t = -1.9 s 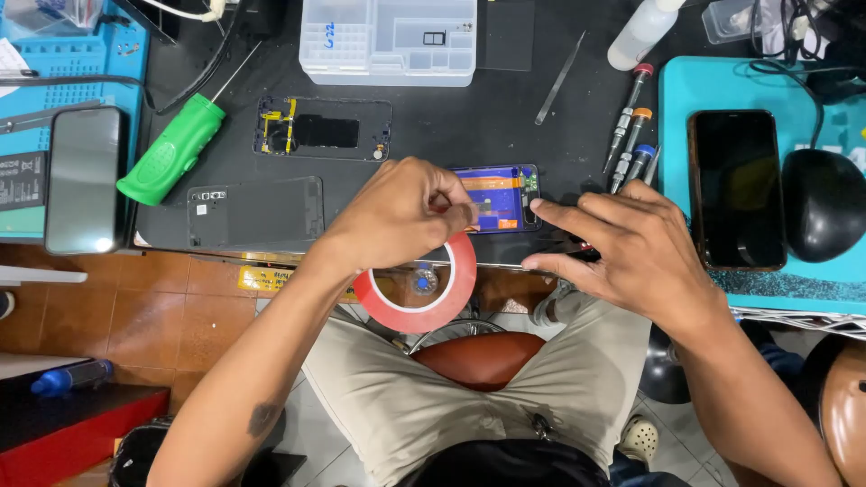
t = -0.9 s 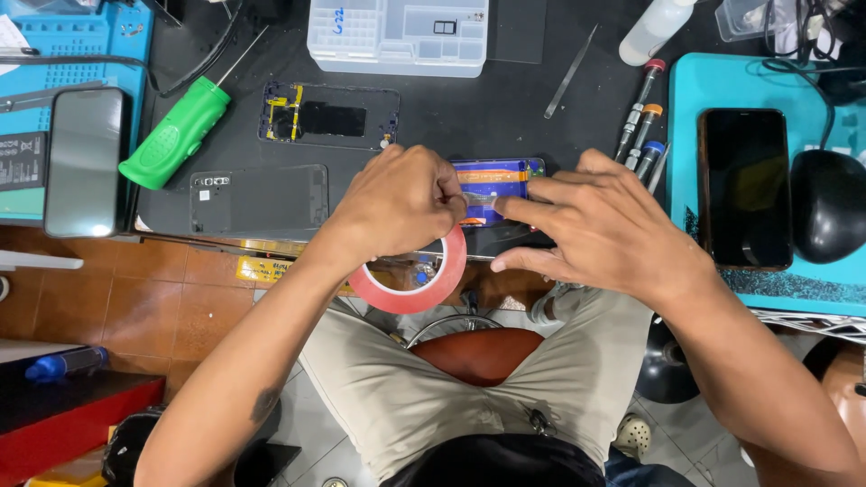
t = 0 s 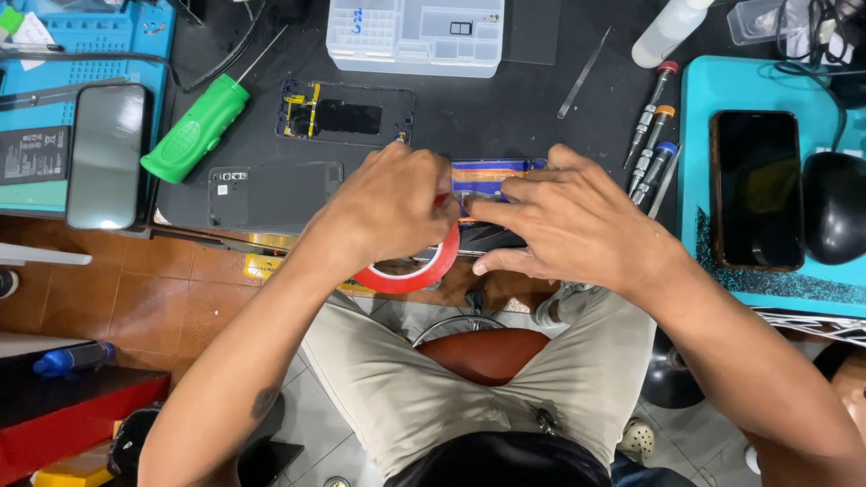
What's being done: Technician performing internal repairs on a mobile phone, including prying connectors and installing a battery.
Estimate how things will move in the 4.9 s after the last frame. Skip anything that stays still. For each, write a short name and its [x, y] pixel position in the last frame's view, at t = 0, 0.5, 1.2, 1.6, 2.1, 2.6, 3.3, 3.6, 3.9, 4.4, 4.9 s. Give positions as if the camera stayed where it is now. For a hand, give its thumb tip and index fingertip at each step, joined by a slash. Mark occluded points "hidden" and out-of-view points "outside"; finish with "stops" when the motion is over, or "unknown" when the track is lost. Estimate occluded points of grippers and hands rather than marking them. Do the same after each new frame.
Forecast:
red tape roll: [403, 249] [403, 247] [407, 243] [394, 265] [518, 304] [632, 319] [750, 77] stops
metal tweezers: [582, 76] [582, 76] [582, 76] [582, 76] [582, 76] [582, 76] [582, 76] [582, 76] [582, 76] [582, 76] [599, 165]
red-handled cutter: hidden [500, 207] [470, 205] [580, 173] [673, 158] stops
left hand: [443, 198]/[416, 217] [437, 200]/[431, 217] [442, 195]/[435, 211] [417, 219]/[422, 243] [523, 290]/[525, 284] [605, 296]/[627, 275] [457, 355]/[462, 329] [423, 272]/[410, 230] [435, 231]/[418, 159] [435, 232]/[417, 163] [437, 231]/[419, 168]
right hand: [474, 268]/[483, 210] [508, 222]/[514, 197] [484, 215]/[494, 217] [569, 191]/[584, 157] [710, 126]/[736, 105] [672, 329]/[659, 309] [741, 132]/[779, 85] [533, 248]/[540, 208] [480, 254]/[492, 220] [625, 121]/[623, 119] [572, 256]/[576, 216]

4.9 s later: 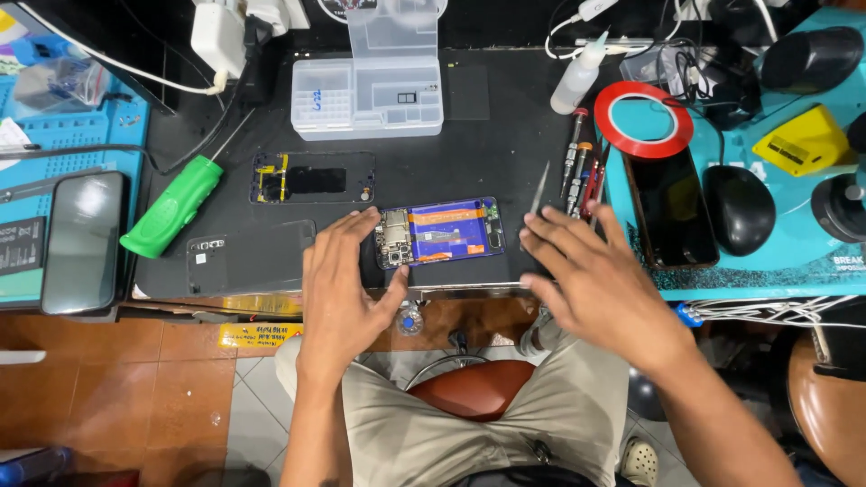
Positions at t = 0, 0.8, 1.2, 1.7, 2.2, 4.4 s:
metal tweezers: [537, 198] [519, 237] [509, 259] [488, 279] [493, 285] [490, 275]
left hand: [404, 271]/[380, 218] [420, 285]/[392, 229] [425, 295]/[394, 234] stops
right hand: [526, 279]/[524, 243] [581, 257]/[586, 216] [466, 258]/[465, 249] [460, 267]/[456, 278] [456, 263]/[453, 275] [454, 260]/[451, 266]

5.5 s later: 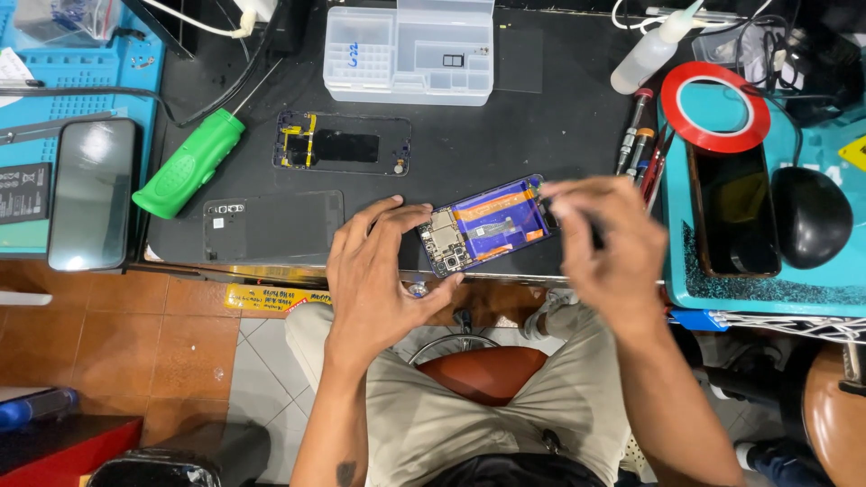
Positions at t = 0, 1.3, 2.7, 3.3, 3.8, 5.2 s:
metal tweezers: [585, 216] [521, 248] [515, 254] [517, 254] [516, 256] [516, 238]
right hand: [562, 198]/[555, 206] [489, 231]/[491, 233] [487, 229]/[487, 236] [489, 230]/[493, 241] [487, 230]/[489, 237] [499, 217]/[503, 223]

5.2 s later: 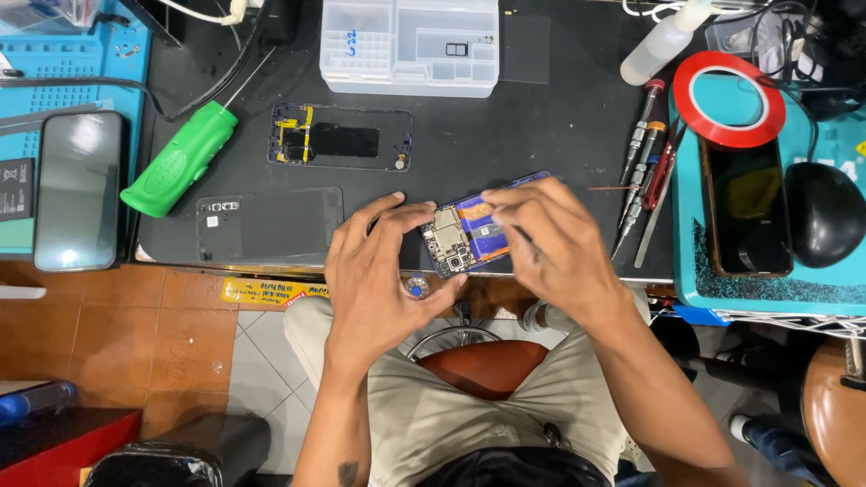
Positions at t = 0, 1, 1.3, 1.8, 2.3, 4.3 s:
metal tweezers: [522, 235] [708, 223] [683, 185] [650, 135] [613, 155] [613, 155]
left hand: [463, 270]/[428, 218] [453, 269]/[425, 216] [430, 266]/[419, 217] [205, 279]/[173, 271] [47, 272]/outside [13, 204]/[35, 280]
right hand: [505, 214]/[509, 221] [671, 216]/[692, 215] [671, 190]/[672, 169] [669, 160]/[669, 151] [691, 159]/[695, 148] [860, 235]/[864, 227]

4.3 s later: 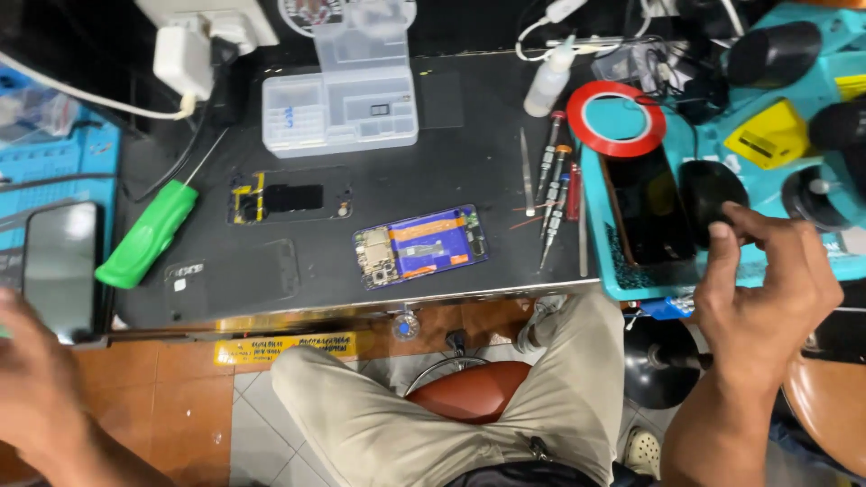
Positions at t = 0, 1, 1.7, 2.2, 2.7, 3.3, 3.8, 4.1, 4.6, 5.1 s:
black phone battery: [440, 100] [440, 100] [447, 110] [531, 279] [525, 340] [507, 375] [522, 379] [509, 366] [466, 331] [438, 245]
left hand: [6, 293]/[26, 362] [403, 278]/[382, 225] [397, 281]/[369, 224] [465, 325]/[439, 282] [516, 412]/[512, 318] [495, 385]/[514, 340] [518, 388]/[515, 357] [506, 387]/[517, 363] [452, 342]/[451, 328] [389, 303]/[361, 241]
right hand: [727, 217]/[731, 210] [602, 268]/[610, 268] [442, 131]/[474, 78] [512, 289]/[553, 274] [511, 372]/[532, 364] [533, 354]/[551, 339] [533, 364]/[544, 366] [543, 377]/[565, 360] [476, 365]/[476, 330] [461, 275]/[441, 240]

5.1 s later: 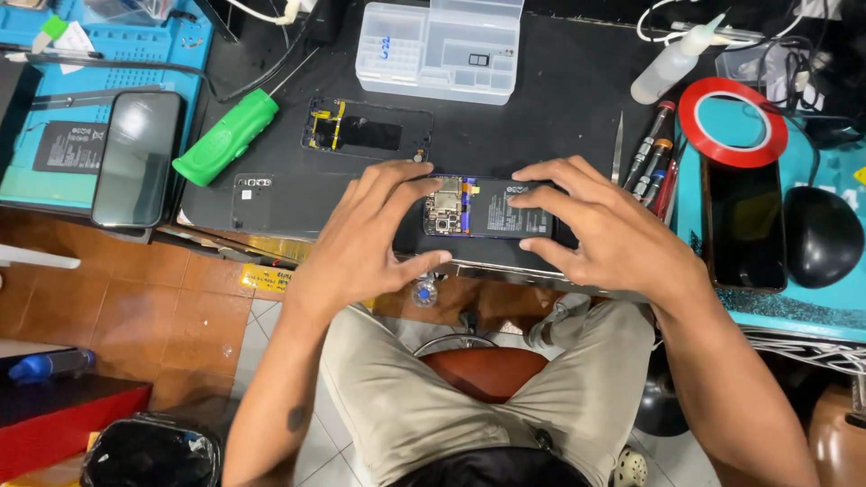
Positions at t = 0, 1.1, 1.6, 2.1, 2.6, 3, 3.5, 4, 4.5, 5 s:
left hand: [450, 256]/[437, 187] [440, 237]/[446, 183] [441, 233]/[449, 196] [439, 235]/[450, 205] [439, 237]/[449, 203] [443, 235]/[445, 197] [441, 237]/[445, 204] [437, 242]/[450, 199] [439, 234]/[439, 190] [441, 235]/[444, 197]
right hand: [527, 246]/[516, 206] [519, 243]/[507, 205] [518, 240]/[501, 207] [520, 240]/[502, 204] [520, 241]/[500, 206] [521, 240]/[503, 205] [520, 240]/[501, 207] [520, 241]/[501, 208] [530, 236]/[525, 190] [534, 257]/[544, 236]

